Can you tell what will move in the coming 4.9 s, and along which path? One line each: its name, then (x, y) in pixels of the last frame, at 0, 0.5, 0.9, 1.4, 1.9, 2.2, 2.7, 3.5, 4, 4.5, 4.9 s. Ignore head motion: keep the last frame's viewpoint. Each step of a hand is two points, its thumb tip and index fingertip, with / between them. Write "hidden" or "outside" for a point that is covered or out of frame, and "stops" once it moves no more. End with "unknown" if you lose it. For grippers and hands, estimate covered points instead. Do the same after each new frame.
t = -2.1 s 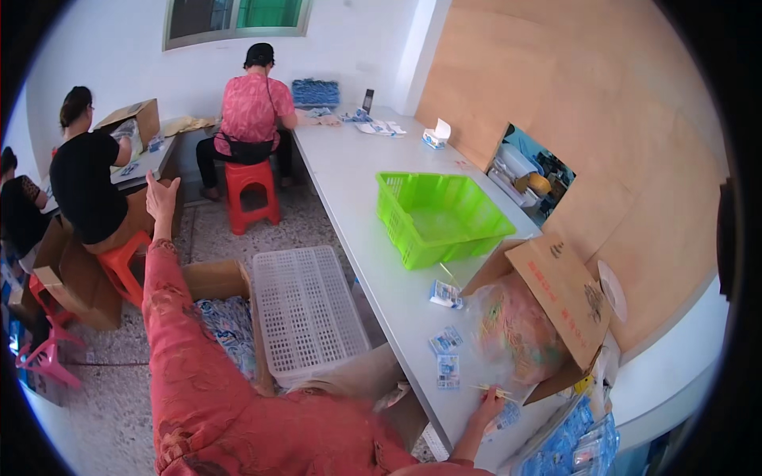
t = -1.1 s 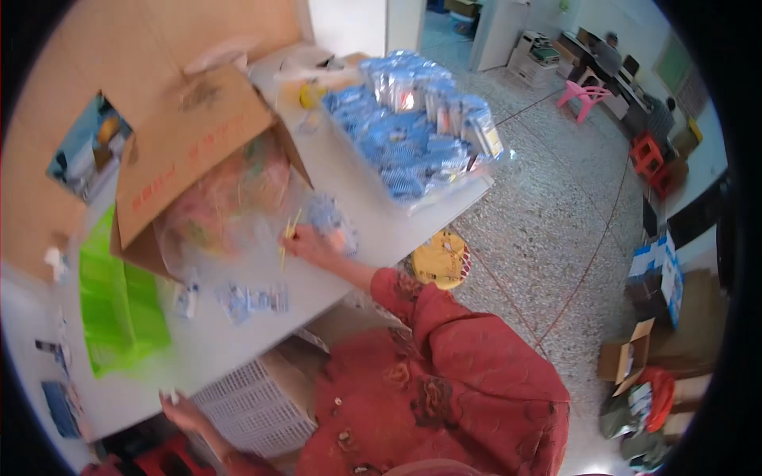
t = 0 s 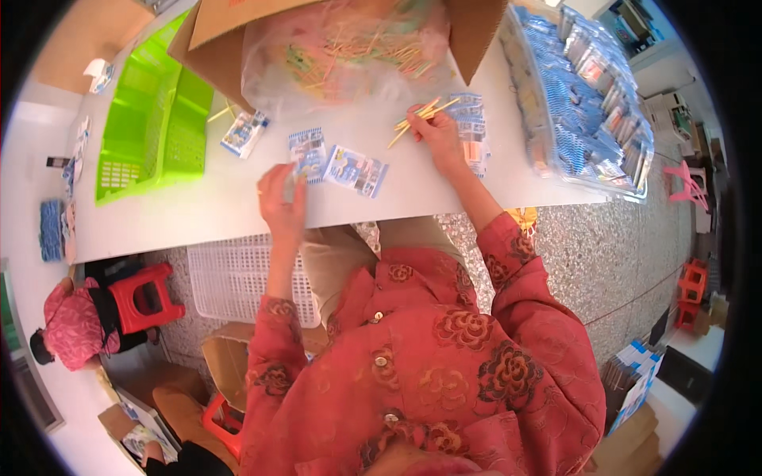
bunch of colored sticks: (421, 117) (425, 128) (401, 110) (392, 113) (374, 140) (380, 141) (379, 141) (396, 144) (381, 150) (385, 139) (388, 141)
blue and white printed packet: (355, 170) (362, 181) (336, 188) (328, 187) (356, 156) (364, 150) (338, 151) (330, 162) (347, 169) (344, 165) (352, 167)
left hand: (298, 180)/(290, 165) (345, 183)/(357, 164) (331, 193)/(329, 185) (319, 197)/(317, 195) (338, 166)/(339, 164) (350, 150)/(351, 146) (333, 156)/(335, 155) (313, 151)/(317, 156) (342, 162)/(345, 160) (337, 167)/(341, 167) (353, 185)/(340, 163)
right hand: (408, 114)/(405, 113) (406, 130)/(403, 135) (393, 112)/(402, 126) (376, 129)/(377, 126) (366, 159)/(363, 153) (374, 155)/(373, 151) (370, 158)/(370, 159) (379, 160)/(374, 158) (369, 167)/(358, 163) (372, 154)/(369, 154) (373, 157)/(370, 154)

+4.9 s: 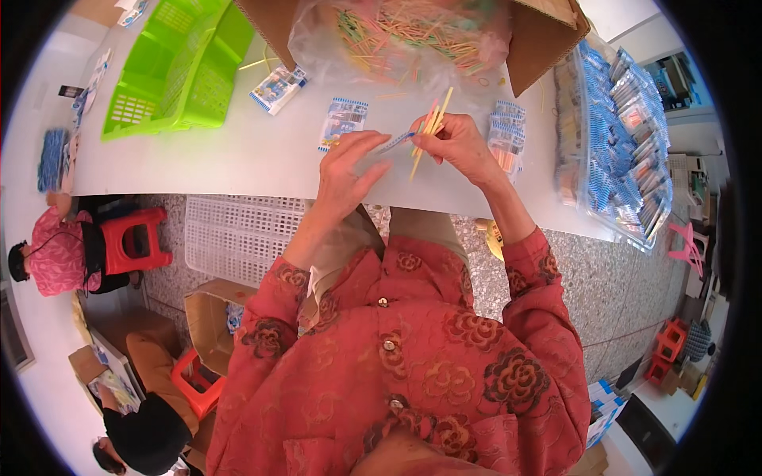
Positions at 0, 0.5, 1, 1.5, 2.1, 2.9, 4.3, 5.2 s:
bunch of colored sticks: (431, 127) (431, 127) (464, 106) (436, 131) (445, 134) (432, 135) (444, 115) (427, 121)
blue and white printed packet: (392, 144) (369, 145) (382, 148) (376, 155) (376, 149) (406, 138) (367, 149) (388, 162)
left hand: (385, 162)/(377, 137) (380, 153)/(373, 150) (387, 155)/(372, 157) (382, 161)/(372, 158) (378, 156)/(368, 157) (398, 157)/(390, 154) (363, 159)/(353, 160) (378, 168)/(370, 165)
right hand: (412, 139)/(410, 135) (413, 135)/(409, 132) (442, 109)/(439, 105) (420, 136)/(420, 132) (418, 148)/(414, 145) (410, 145)/(408, 135) (416, 127)/(413, 124) (399, 140)/(395, 140)

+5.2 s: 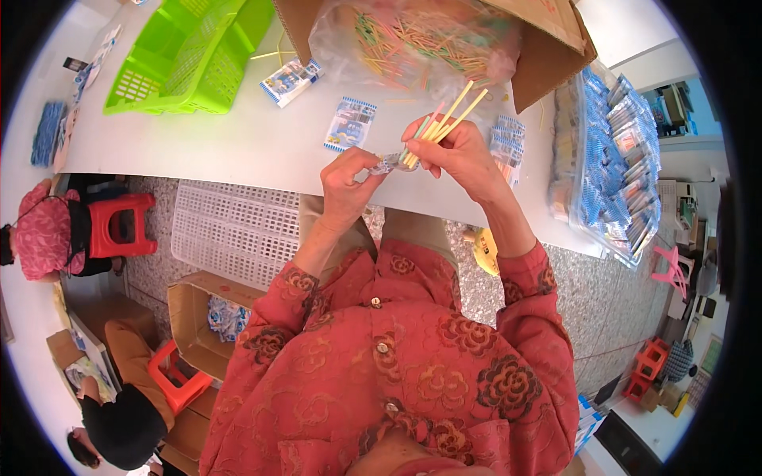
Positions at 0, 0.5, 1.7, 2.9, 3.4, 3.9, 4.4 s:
bunch of colored sticks: (438, 127) (430, 128) (403, 113) (392, 129) hidden hidden hidden
blue and white printed packet: (392, 164) (392, 152) (388, 128) (382, 143) (362, 148) (390, 155) (392, 151)
long yellow stick: hidden hidden hidden (414, 112) (516, 119) hidden hidden
left hand: (382, 170)/(375, 166) (392, 162)/(382, 161) (389, 142)/(382, 137) (382, 156)/(381, 142) (370, 158)/(369, 143) (393, 169)/(393, 146) (391, 166)/(394, 148)
right hand: (409, 142)/(405, 143) (405, 143)/(404, 137) (411, 89)/(389, 83) (446, 105)/(430, 105) (551, 90)/(531, 96) (527, 114)/(527, 103) (513, 134)/(523, 115)

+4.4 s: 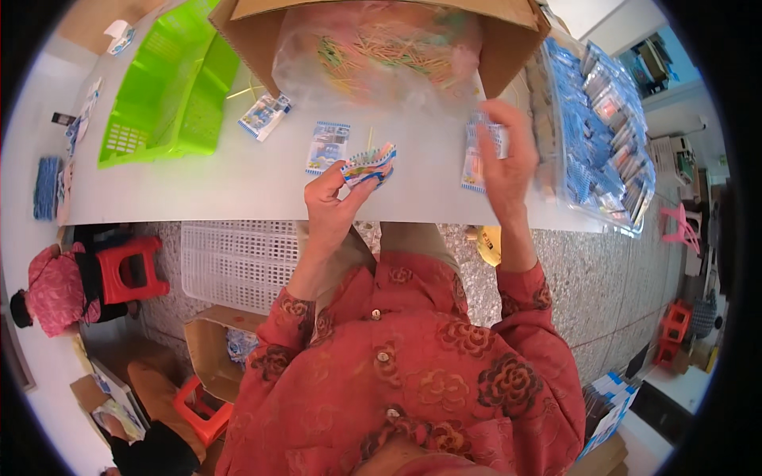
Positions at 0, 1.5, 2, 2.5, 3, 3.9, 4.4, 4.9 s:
blue and white printed packet: (368, 167) (384, 176) (371, 169) (372, 169) (379, 175) (336, 172) (339, 171) (345, 166)
small bunch of colored sticks: hidden hidden hidden hidden hidden hidden (357, 62) (383, 80)
left hand: (370, 181)/(369, 164) (374, 186)/(373, 171) (369, 181)/(369, 165) (369, 183)/(363, 181) (369, 195)/(366, 185) (339, 183)/(335, 172) (343, 180)/(339, 173) (343, 178)/(338, 175)
right hand: (481, 128)/(486, 106) (421, 162)/(419, 150) (389, 169)/(385, 164) (399, 169)/(392, 146) (382, 195)/(386, 189) (331, 78)/(331, 75) (355, 76)/(362, 72) (377, 81)/(377, 75)

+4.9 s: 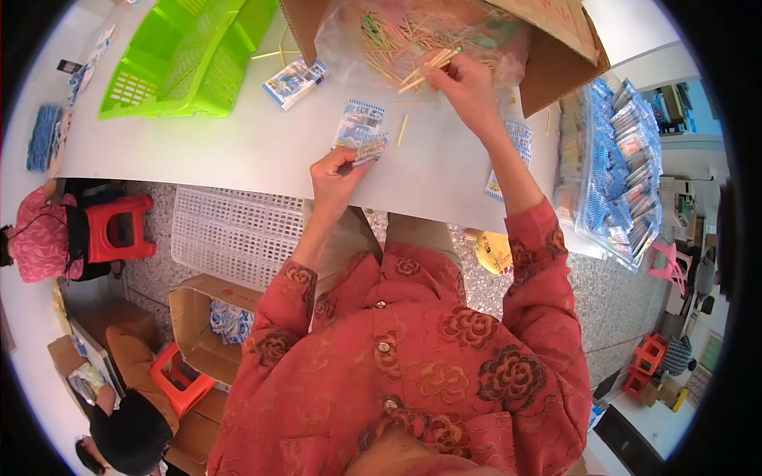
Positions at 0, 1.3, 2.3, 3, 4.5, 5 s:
blue and white printed packet: (369, 150) (389, 154) (397, 149) (400, 136) (418, 156) (407, 164)
small bunch of colored sticks: (429, 70) (416, 136) (410, 129) (417, 117) (426, 141) hidden
left hand: (365, 163)/(360, 159) (387, 166)/(383, 162) (394, 169)/(391, 158) (394, 153)/(391, 145) (407, 167)/(411, 155) (398, 152)/(406, 154)
right hand: (423, 70)/(423, 64) (415, 144)/(411, 136) (411, 115)/(399, 110) (427, 105)/(412, 83) (430, 125)/(433, 125) (426, 136)/(417, 127)

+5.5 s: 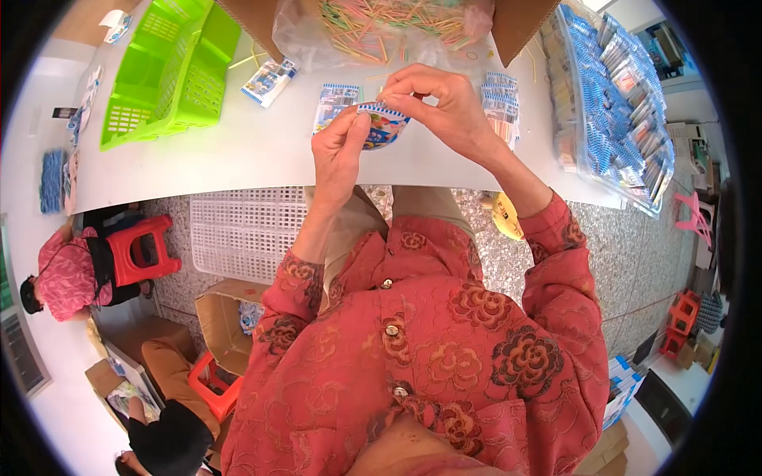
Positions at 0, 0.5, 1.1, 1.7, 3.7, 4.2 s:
blue and white printed packet: (379, 126) (395, 121) (499, 131) (500, 122) (485, 115) (485, 115)
blue and white printed packet: (337, 106) (337, 106) (337, 106) (333, 112) (349, 132) (356, 137)
left hand: (362, 115)/(379, 117) (375, 125)/(379, 121) (460, 155)/(460, 126) (328, 118)/(308, 114) (356, 139)/(352, 141) (361, 148)/(352, 150)
right hand: (391, 103)/(386, 100) (407, 125)/(403, 120) (490, 139)/(497, 123) (476, 133)/(482, 110) (381, 61)/(372, 51) outside

